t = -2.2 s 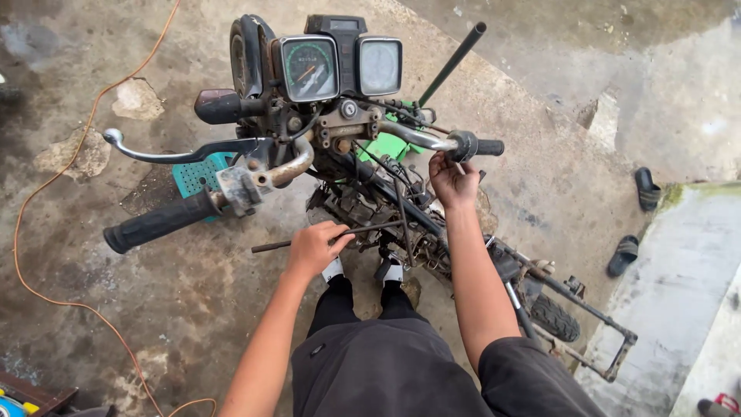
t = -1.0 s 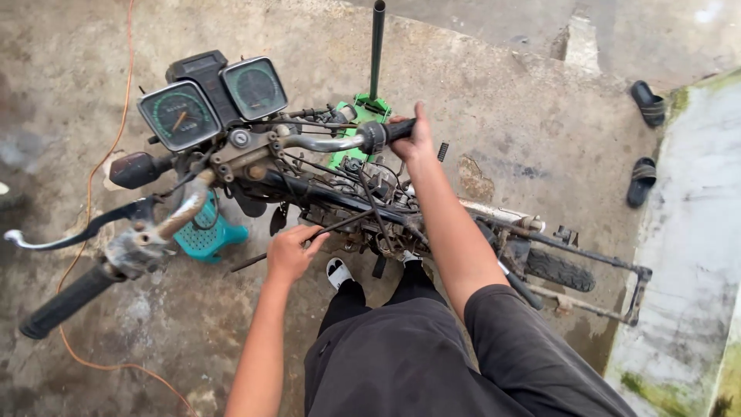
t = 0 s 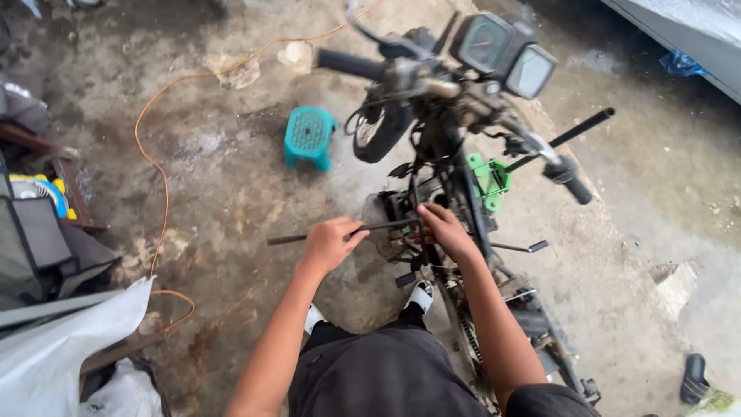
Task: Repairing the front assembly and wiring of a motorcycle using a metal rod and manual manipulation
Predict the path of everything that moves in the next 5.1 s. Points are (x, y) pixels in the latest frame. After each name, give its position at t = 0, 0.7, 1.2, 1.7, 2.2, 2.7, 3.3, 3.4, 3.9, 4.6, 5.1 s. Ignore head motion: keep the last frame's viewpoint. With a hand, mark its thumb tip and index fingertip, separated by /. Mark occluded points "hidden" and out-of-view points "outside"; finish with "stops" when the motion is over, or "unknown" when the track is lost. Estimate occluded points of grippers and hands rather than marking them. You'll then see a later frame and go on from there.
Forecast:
dark metal T-handle socket wrench: (353, 229) (257, 166) (240, 13) outside outside outside (398, 5) outside outside (361, 0) (364, 21)
motorcycle steering assembly with handlebar, gauges, fork and front wheel: (463, 81) (463, 81) (463, 81) (463, 81) (463, 81) (463, 81) (463, 81) (453, 78) (456, 62) (436, 21) (429, 40)
black brake lever with master cylinder: hidden hidden hidden hidden hidden hidden hidden hidden (531, 103) (531, 103) (476, 71)
left hand: (364, 231)/(363, 227) (258, 171)/(244, 148) outside outside outside outside (496, 102)/(510, 116) (490, 112)/(493, 121) (476, 89)/(474, 92) (426, 40)/(434, 40) (470, 44)/(471, 60)
right hand: (418, 206)/(415, 207) (304, 184)/(303, 193) (286, 57)/(280, 61) outside outside outside outside outside outside outside outside

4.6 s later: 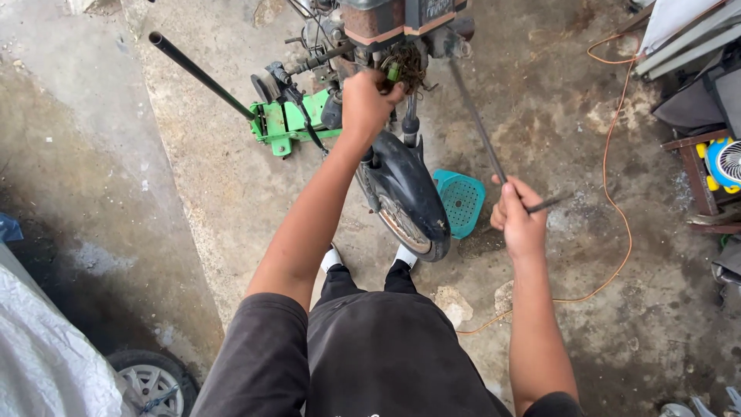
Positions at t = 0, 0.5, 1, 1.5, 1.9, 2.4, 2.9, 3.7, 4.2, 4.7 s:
dark metal T-handle socket wrench: (480, 130) (460, 149) (425, 170) (412, 162) (417, 165) (405, 164) (406, 166) (472, 149) (488, 165) (491, 182)
black brake lever with master cylinder: (276, 86) (322, 104) (312, 85) (332, 102) (334, 115) (324, 109) (333, 94) (276, 58) stops
left hand: (400, 84)/(384, 93) (342, 75)/(329, 96) (340, 58)/(303, 78) (340, 102)/(333, 87) (338, 126)/(324, 89) (326, 108)/(310, 92) (330, 92)/(315, 86) (385, 92)/(359, 51) (419, 93)/(385, 53) (381, 107)/(366, 71)
right hand: (506, 186)/(492, 179) (485, 195)/(471, 191) (450, 213)/(437, 209) (444, 208)/(430, 201) (454, 209)/(439, 203) (438, 196)/(429, 191) (440, 204)/(431, 197) (510, 206)/(493, 200) (528, 226)/(511, 217) (522, 239)/(506, 228)

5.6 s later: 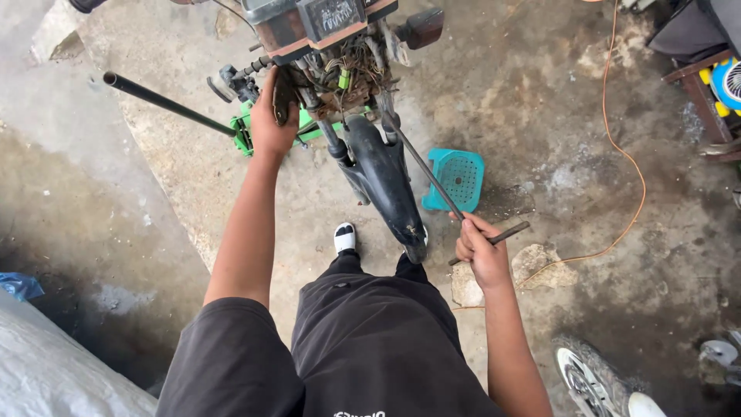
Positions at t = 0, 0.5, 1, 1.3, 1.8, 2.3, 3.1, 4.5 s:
dark metal T-handle socket wrench: (425, 168) (404, 160) (385, 158) (383, 157) (347, 168) (365, 162) (570, 206) outside
motorcycle steering assembly with handlebar, gauges, fork and front wheel: (343, 79) (329, 82) (320, 80) (323, 80) (340, 74) (351, 64) (361, 73) (361, 73)
left hand: (292, 104)/(277, 65) (270, 90)/(270, 85) (257, 81)/(257, 83) (263, 85)/(263, 85) (300, 108)/(301, 117) (335, 110)/(322, 89) (397, 177)/(394, 181) outside
right hand: (467, 221)/(452, 212) (428, 206)/(419, 199) (403, 202)/(393, 196) (400, 202)/(391, 195) (368, 212)/(358, 210) (378, 205)/(367, 206) (610, 253)/(595, 246) outside

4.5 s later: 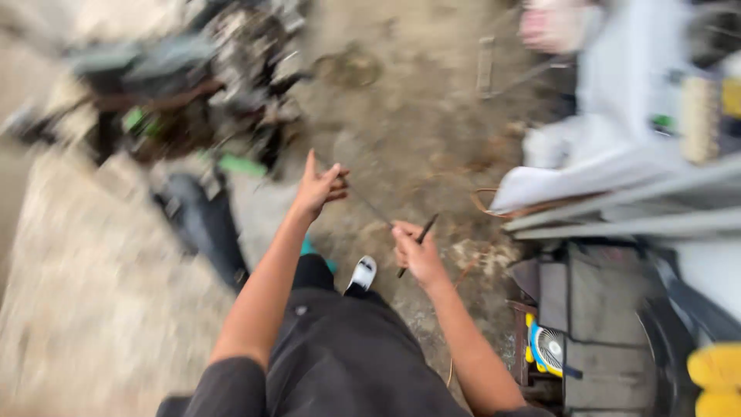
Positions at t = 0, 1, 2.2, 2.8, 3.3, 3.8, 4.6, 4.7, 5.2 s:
dark metal T-handle socket wrench: (373, 208) (703, 72) outside outside outside outside hidden hidden hidden
left hand: (337, 170)/(315, 159) (695, 78)/(704, 72) outside outside outside outside outside outside outside
right hand: (395, 233)/(388, 228) (673, 69)/(681, 64) outside outside outside outside outside outside outside

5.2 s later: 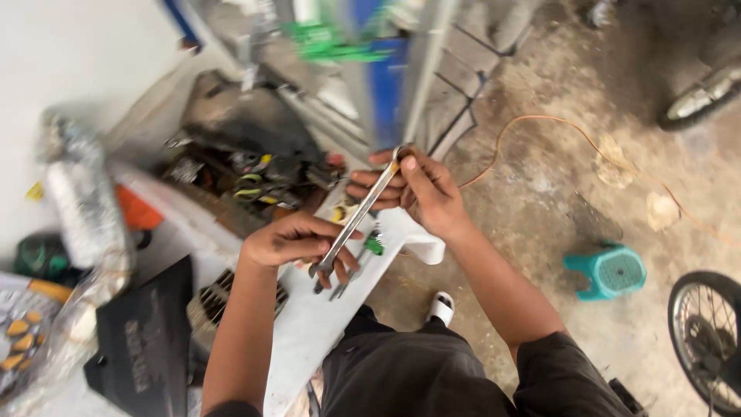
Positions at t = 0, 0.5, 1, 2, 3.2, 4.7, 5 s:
silver combination spanner: (361, 213) (667, 266) outside outside outside outside outside
left hand: (328, 248)/(358, 241) (642, 272)/(647, 281) outside outside outside outside outside
right hand: (410, 158)/(371, 158) (703, 260)/(677, 245) outside outside outside outside outside

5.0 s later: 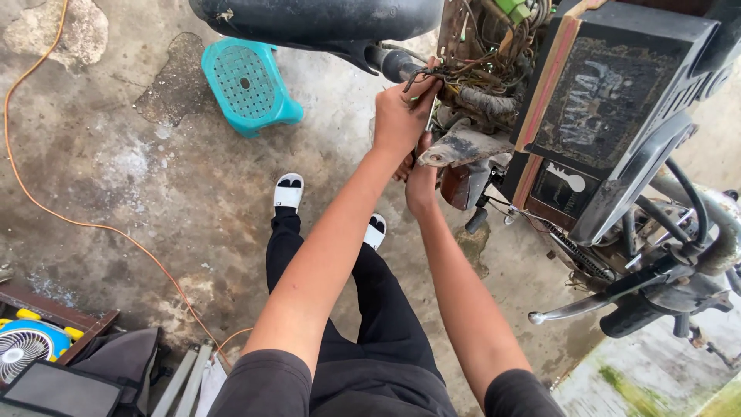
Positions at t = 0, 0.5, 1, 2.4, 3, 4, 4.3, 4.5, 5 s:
silver combination spanner: (428, 123) hidden hidden outside outside outside outside outside outside
motorcycle steering assembly with handlebar, gauges, fork and front wheel: (496, 52) (483, 23) outside outside outside stops
left hand: (436, 85)/(439, 83) (447, 89)/(429, 69) (407, 131)/(387, 59) outside outside outside/(416, 3) outside outside outside
right hand: (426, 132)/(413, 166) (407, 129)/(422, 142) (412, 73)/(412, 101) outside outside outside outside outside outside

